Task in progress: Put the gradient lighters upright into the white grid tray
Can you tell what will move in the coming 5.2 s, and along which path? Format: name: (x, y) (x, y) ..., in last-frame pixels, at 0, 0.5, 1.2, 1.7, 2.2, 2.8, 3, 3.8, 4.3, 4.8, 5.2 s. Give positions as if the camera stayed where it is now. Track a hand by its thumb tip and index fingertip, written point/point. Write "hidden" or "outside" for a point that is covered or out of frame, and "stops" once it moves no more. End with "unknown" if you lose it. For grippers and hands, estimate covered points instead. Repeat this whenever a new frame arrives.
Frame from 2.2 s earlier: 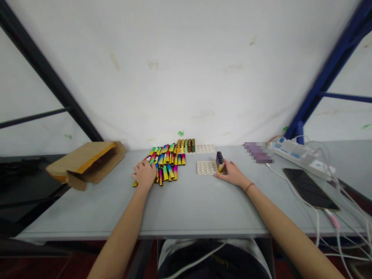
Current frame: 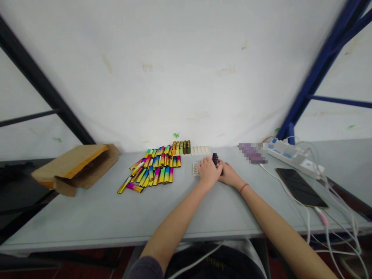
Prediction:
bunch of gradient lighters: (216, 161) (216, 159) (215, 162) (214, 160) (214, 160) (214, 159) (215, 156) (152, 145) (159, 146) hidden hidden
left hand: (220, 163)/(212, 161) (220, 159)/(212, 158) (222, 167)/(217, 159) (218, 161)/(215, 157) (217, 160)/(215, 156) (218, 159)/(216, 156) (218, 156)/(216, 155) (160, 147)/(157, 149) (164, 148)/(158, 150) (167, 143)/(164, 143) (195, 153)/(195, 148)

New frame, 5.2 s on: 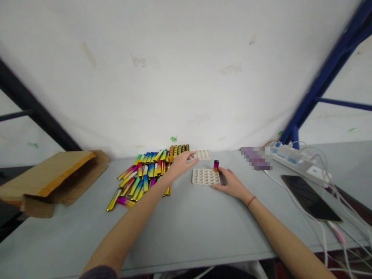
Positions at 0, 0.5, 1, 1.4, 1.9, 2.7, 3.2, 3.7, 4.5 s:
white grid tray: (207, 177) (207, 177) (207, 177) (209, 179) (226, 161) (221, 156) stops
magenta-gold gradient lighter: (216, 166) (211, 160) (183, 167) (183, 167) (182, 170) stops
left hand: (196, 159)/(195, 154) (211, 161)/(211, 159) (183, 165)/(182, 168) (181, 167)/(181, 169) (204, 184)/(203, 179) (208, 189)/(206, 176) (209, 191)/(205, 175) (209, 191)/(206, 179) (204, 184)/(201, 189)
right hand: (213, 186)/(214, 169) (213, 186)/(217, 164) (214, 187)/(217, 165) (215, 186)/(214, 173) (234, 168)/(235, 166) (211, 176)/(209, 175) (207, 191)/(207, 195) (208, 187)/(215, 191) (214, 181)/(213, 182)

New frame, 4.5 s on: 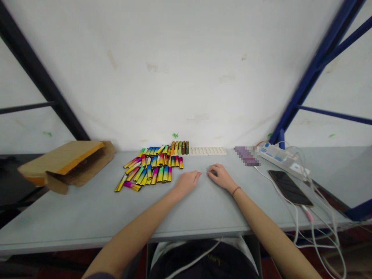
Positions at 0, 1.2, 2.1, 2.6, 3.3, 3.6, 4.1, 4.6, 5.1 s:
white grid tray: (216, 151) (221, 165) (211, 169) stops
magenta-gold gradient lighter: (181, 163) (181, 163) (181, 163) (188, 166) (188, 167) (186, 162) (184, 161) (193, 165) (194, 167)
small black lighter part: hidden hidden hidden (190, 158) (190, 158) (190, 157) (194, 158) (200, 159) (200, 160)
left hand: (200, 175)/(197, 179) (201, 179)/(202, 173) (182, 163)/(180, 165) (189, 168)/(188, 169) (186, 170)/(187, 168) (186, 165)/(186, 162) (186, 164)/(184, 160) (194, 169)/(196, 164) (196, 171)/(198, 164)
right hand: (209, 173)/(209, 174) (221, 172)/(225, 160) (213, 176)/(216, 164) (213, 176)/(216, 163) (193, 159)/(189, 157) (192, 159)/(190, 158) (193, 159)/(191, 160) (201, 158)/(199, 156) (200, 163)/(200, 161)

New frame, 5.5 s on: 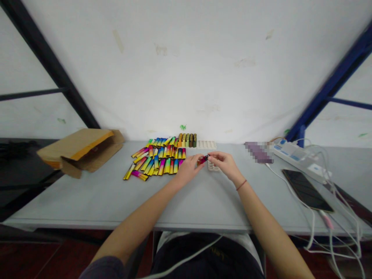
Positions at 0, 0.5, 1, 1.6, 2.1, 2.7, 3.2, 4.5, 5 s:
magenta-gold gradient lighter: (203, 160) (203, 162) (203, 162) (204, 161) (202, 161) (200, 159) (200, 164) (191, 164) (193, 164)
left hand: (204, 164)/(204, 158) (204, 166)/(203, 159) (204, 166)/(203, 158) (203, 166)/(203, 158) (203, 165)/(203, 158) (204, 162)/(205, 159) (197, 153)/(203, 163) (187, 156)/(191, 164) (188, 153)/(195, 161)
right hand: (208, 158)/(207, 156) (208, 159)/(207, 158) (209, 156)/(208, 156) (209, 158)/(206, 157) (207, 160)/(204, 158) (207, 159)/(206, 148) (215, 155)/(213, 149) (231, 160)/(228, 161) (226, 168)/(228, 159)

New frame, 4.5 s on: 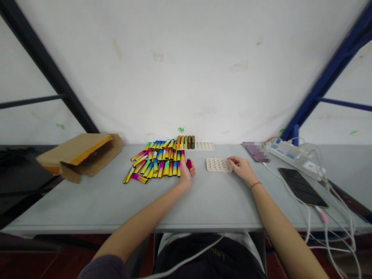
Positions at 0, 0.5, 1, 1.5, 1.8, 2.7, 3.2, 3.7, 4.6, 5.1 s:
magenta-gold gradient lighter: (189, 166) (192, 166) (205, 161) (224, 157) stops
magenta-gold gradient lighter: (183, 155) (183, 155) (183, 155) (183, 155) (183, 155) (187, 156) (194, 156) (194, 158) (191, 159) (198, 156)
left hand: (186, 157)/(190, 165) (187, 154)/(194, 162) (207, 161)/(206, 161) (223, 157)/(223, 157) (224, 159)/(224, 159) (188, 156)/(186, 157) (192, 150)/(197, 154) (189, 146)/(196, 154) (187, 153)/(192, 159) (199, 150)/(200, 153)
right hand: (229, 161)/(226, 162) (225, 168)/(226, 159) (221, 172)/(223, 165) (221, 177)/(222, 157) (221, 177)/(222, 156) (220, 176)/(222, 157) stops

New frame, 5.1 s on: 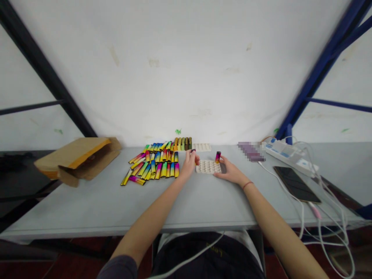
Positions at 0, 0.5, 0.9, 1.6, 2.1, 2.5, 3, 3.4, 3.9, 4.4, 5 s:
magenta-gold gradient lighter: (195, 157) (215, 159) stops
magenta-gold gradient lighter: (177, 170) (177, 170) (177, 170) hidden hidden hidden (186, 162) (190, 156) (186, 159) (185, 158) (210, 159)
left hand: (195, 151)/(197, 154) (217, 161)/(218, 158) (216, 160)/(219, 157) (182, 155)/(183, 155) (180, 167)/(181, 167) (183, 164)/(180, 162) (188, 163)/(187, 163) (192, 150)/(191, 152) (183, 151)/(187, 159) (182, 152)/(186, 158) (211, 160)/(212, 156)

